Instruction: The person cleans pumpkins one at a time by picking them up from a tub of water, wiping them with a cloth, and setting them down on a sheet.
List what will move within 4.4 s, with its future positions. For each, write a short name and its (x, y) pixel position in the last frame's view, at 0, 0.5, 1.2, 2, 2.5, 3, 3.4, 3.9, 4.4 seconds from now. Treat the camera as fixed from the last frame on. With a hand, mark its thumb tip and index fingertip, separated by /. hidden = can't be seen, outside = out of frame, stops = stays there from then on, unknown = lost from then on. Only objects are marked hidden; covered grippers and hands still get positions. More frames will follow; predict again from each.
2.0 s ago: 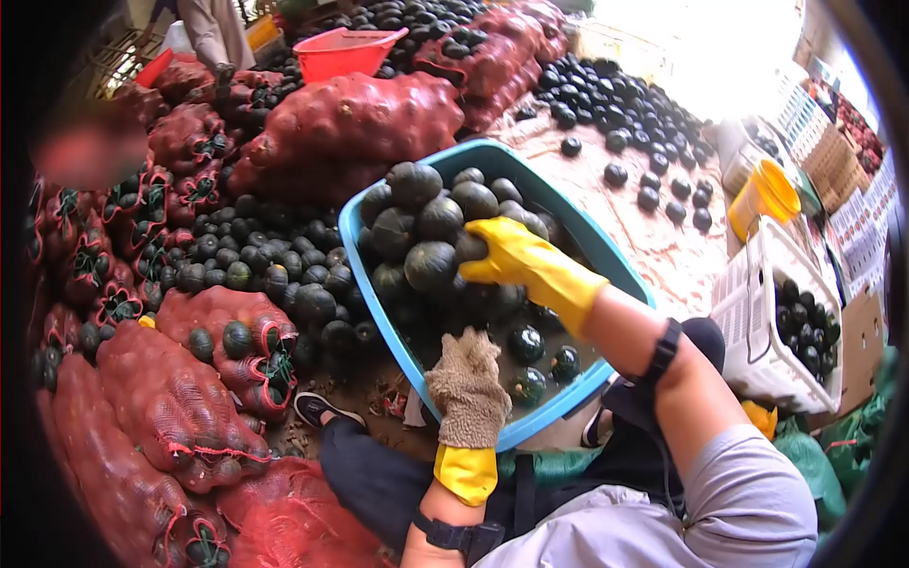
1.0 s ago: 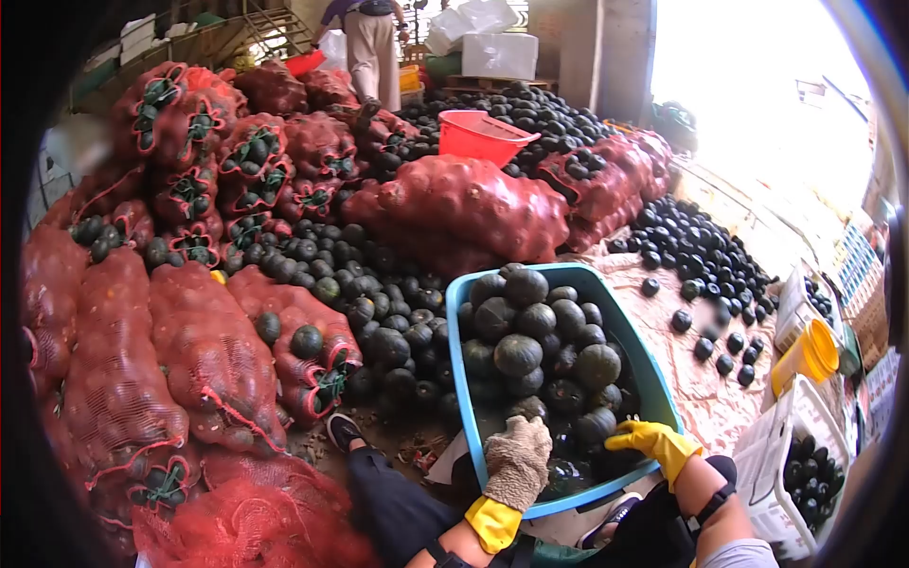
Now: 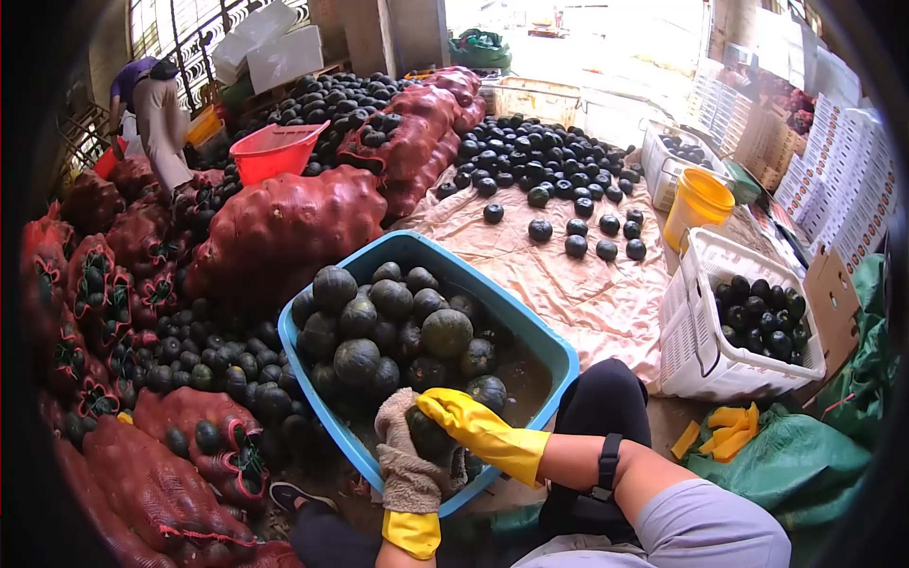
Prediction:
beige fuzzy cloth: (409, 461) (396, 474) (387, 468) (407, 468) (420, 471) (409, 466) (415, 474) (410, 471) (404, 466)
dark green pumpkin: (432, 429) (427, 443) (415, 441) hidden hidden hidden hidden hidden hidden
dark green pumpkin with orange patch: (486, 393) (486, 393) (486, 393) (486, 393) (427, 424) (433, 446) (428, 440) (424, 431) (431, 443)
left hand: (456, 433)/(426, 398) (449, 440)/(416, 414) (409, 425)/(396, 413) (384, 428)/(403, 411) (454, 416)/(442, 399) (453, 427)/(428, 395) (455, 439)/(436, 415) (448, 434)/(412, 412) (443, 432)/(426, 411)
right hand: (417, 428)/(410, 408) (422, 452)/(409, 415) (414, 462)/(399, 405) (461, 373)/(454, 349) (414, 443)/(414, 398) (422, 446)/(416, 413) (423, 420)/(415, 401) (428, 442)/(423, 410) (434, 459)/(431, 413)

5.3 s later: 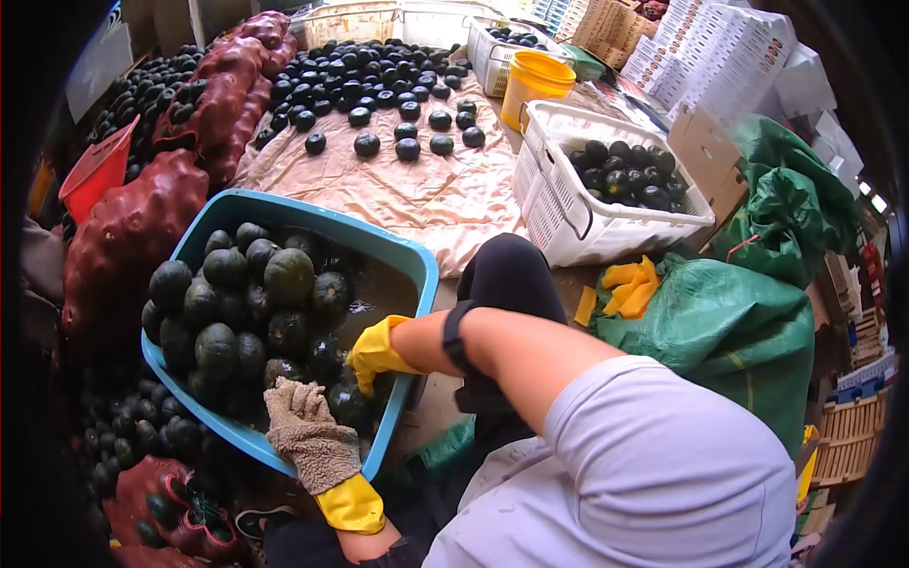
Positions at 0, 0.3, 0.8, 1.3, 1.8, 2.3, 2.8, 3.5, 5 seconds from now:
beige fuzzy cloth: (313, 433) (320, 434) (301, 440) (315, 444) (307, 446) (297, 451) (288, 447) (313, 439) (305, 458)
dark green pumpkin: (355, 372) (307, 379) (293, 413) (294, 401) (293, 402) (291, 406) (361, 257) hidden hidden
dark green pumpkin: hidden hidden hidden hidden hidden hidden (310, 363) (310, 372) (295, 416)
left hand: (275, 391)/(286, 383) (326, 371)/(299, 361) (282, 380)/(278, 359) (279, 390)/(272, 374) (305, 391)/(276, 388) (293, 396)/(272, 393) (274, 401)/(272, 398) (305, 399)/(292, 385) (326, 405)/(292, 402)
right hand: (391, 387)/(365, 382) (303, 400)/(290, 366) (283, 417)/(262, 383) (282, 385)/(266, 368) (297, 415)/(277, 373) (306, 426)/(279, 385) (362, 273)/(349, 251) (332, 403)/(295, 364) (303, 433)/(292, 392)

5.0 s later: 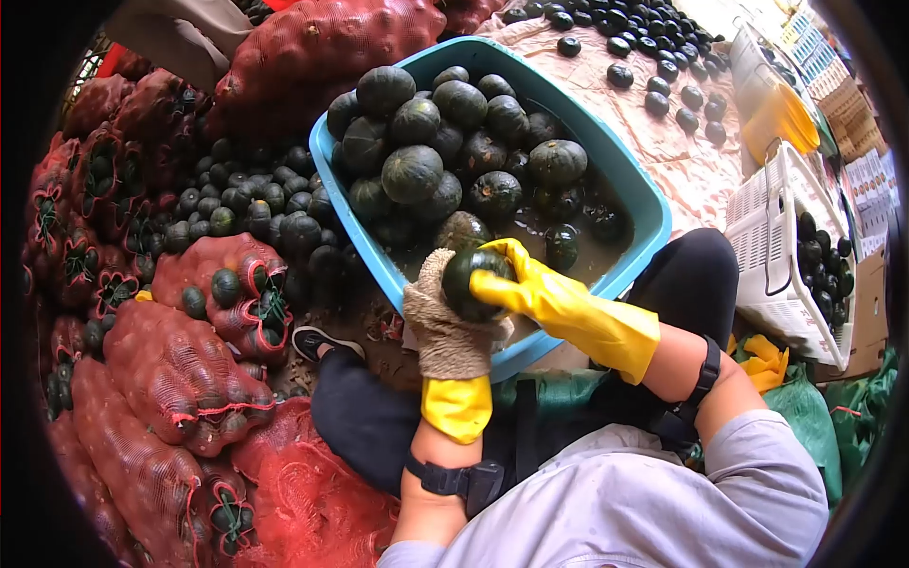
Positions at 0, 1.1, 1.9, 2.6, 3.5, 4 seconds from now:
beige fuzzy cloth: (449, 327) (452, 314) (473, 312) (481, 315) (463, 330) (462, 317)
dark green pumpkin: (477, 283) (705, 167) hidden hidden hidden hidden
dark green pumpkin: (544, 295) (544, 295) (502, 284) (512, 269) (482, 275) (491, 268)
left hand: (508, 289)/(475, 266) (452, 255)/(464, 264) (528, 277)/(509, 234) (513, 253)/(507, 234) (521, 283)/(483, 249) (511, 278)/(481, 249)
right hand: (477, 305)/(483, 256) (709, 164)/(670, 155) (486, 295)/(490, 238) (480, 279)/(476, 247) (497, 299)/(489, 258) (488, 284)/(491, 238)

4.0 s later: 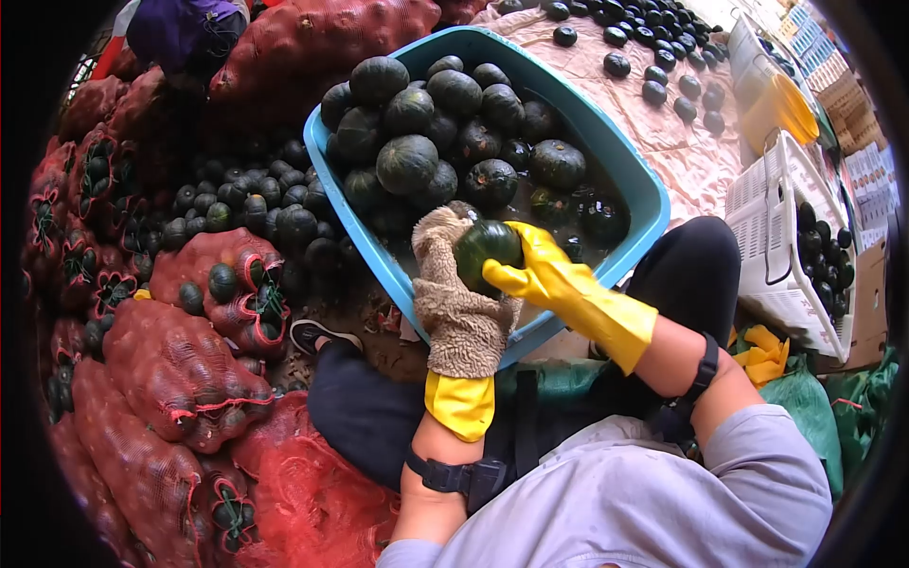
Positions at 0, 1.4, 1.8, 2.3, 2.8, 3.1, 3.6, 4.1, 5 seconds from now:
beige fuzzy cloth: (457, 305) (440, 310) (447, 307) (439, 317) (443, 315) (442, 312) (465, 307) (464, 296) (447, 297)
dark green pumpkin with pale stem: hidden (536, 257) (515, 234) (448, 257) (449, 252) (443, 254) (495, 271) (496, 250) (480, 266)
left hand: (507, 265)/(476, 235) (451, 255)/(446, 236) (463, 249)/(449, 224) (481, 250)/(436, 222) (466, 253)/(434, 228) (470, 258)/(427, 232) (505, 265)/(467, 214) (495, 254)/(476, 209) (493, 262)/(474, 233)
right hand: (484, 272)/(487, 225) (557, 246)/(542, 200) (503, 261)/(501, 222) (520, 274)/(520, 258) (535, 249)/(540, 243) (373, 140)/(344, 116) (487, 268)/(490, 227) (497, 234)/(487, 209) (487, 294)/(479, 231)

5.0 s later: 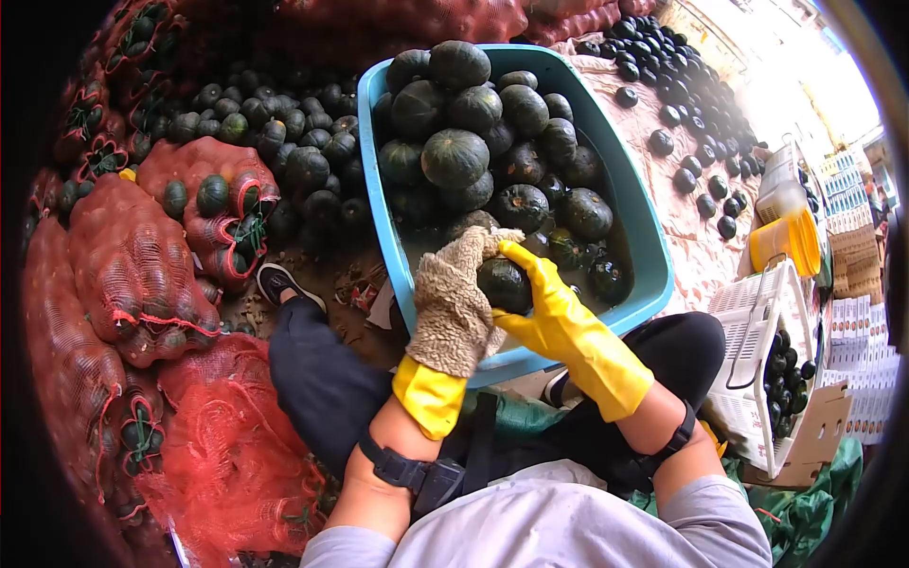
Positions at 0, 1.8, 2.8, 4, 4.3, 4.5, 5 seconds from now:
beige fuzzy cloth: (454, 301) (447, 297) (455, 300) (479, 327) (473, 323) (487, 323) (474, 311)
dark green pumpkin with pale stem: (503, 284) (660, 255) hidden hidden hidden hidden hidden
glossy dark green pumpkin: hidden (588, 304) (569, 294) (542, 287) (544, 301) (570, 250) (541, 282)
left hand: (511, 284)/(505, 250) (457, 242)/(483, 248) (482, 240)/(493, 246) (540, 313)/(529, 261) (539, 308)/(528, 257) (545, 302)/(539, 263) (528, 298)/(539, 247)
right hand: (490, 311)/(504, 248) (705, 252)/(658, 223) (557, 311)/(557, 280) (505, 263)/(513, 235) (492, 309)/(510, 264) (519, 262)/(545, 230) (509, 276)/(515, 237)

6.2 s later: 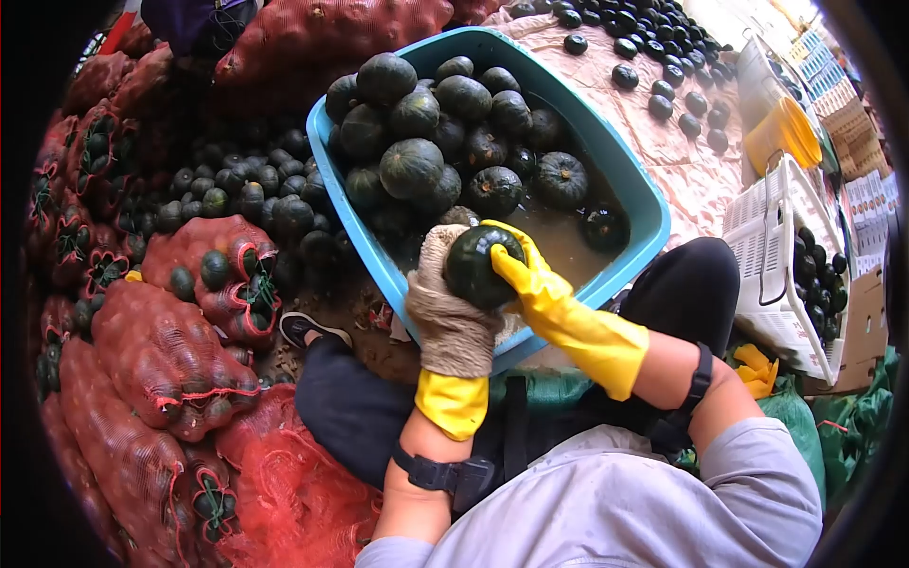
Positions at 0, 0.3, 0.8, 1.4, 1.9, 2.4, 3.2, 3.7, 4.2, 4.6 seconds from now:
beige fuzzy cloth: (450, 312) (432, 308) (446, 304) (465, 297) (500, 286) (527, 266) (477, 266) (494, 287) (472, 279) (462, 278)
large ribbed green pumpkin: (560, 179) (560, 179) (560, 179) (560, 179) (565, 179) (635, 161) (508, 251) (518, 230) (511, 252) (511, 262)
left hand: (507, 275)/(480, 241) (494, 260)/(467, 235) (486, 257)/(466, 236) (484, 237)/(481, 249) (553, 282)/(546, 268) (575, 286)/(571, 263) (545, 238)/(518, 203) (555, 252)/(511, 200) (535, 255)/(507, 219) (537, 276)/(517, 222)
right hand: (483, 272)/(481, 227) (473, 282)/(474, 227) (513, 245)/(483, 240) (607, 105)/(592, 89) (555, 190)/(560, 162) (671, 134)/(617, 129) (496, 269)/(502, 203) (501, 249)/(510, 198) (526, 226)/(523, 198) (509, 274)/(496, 225)

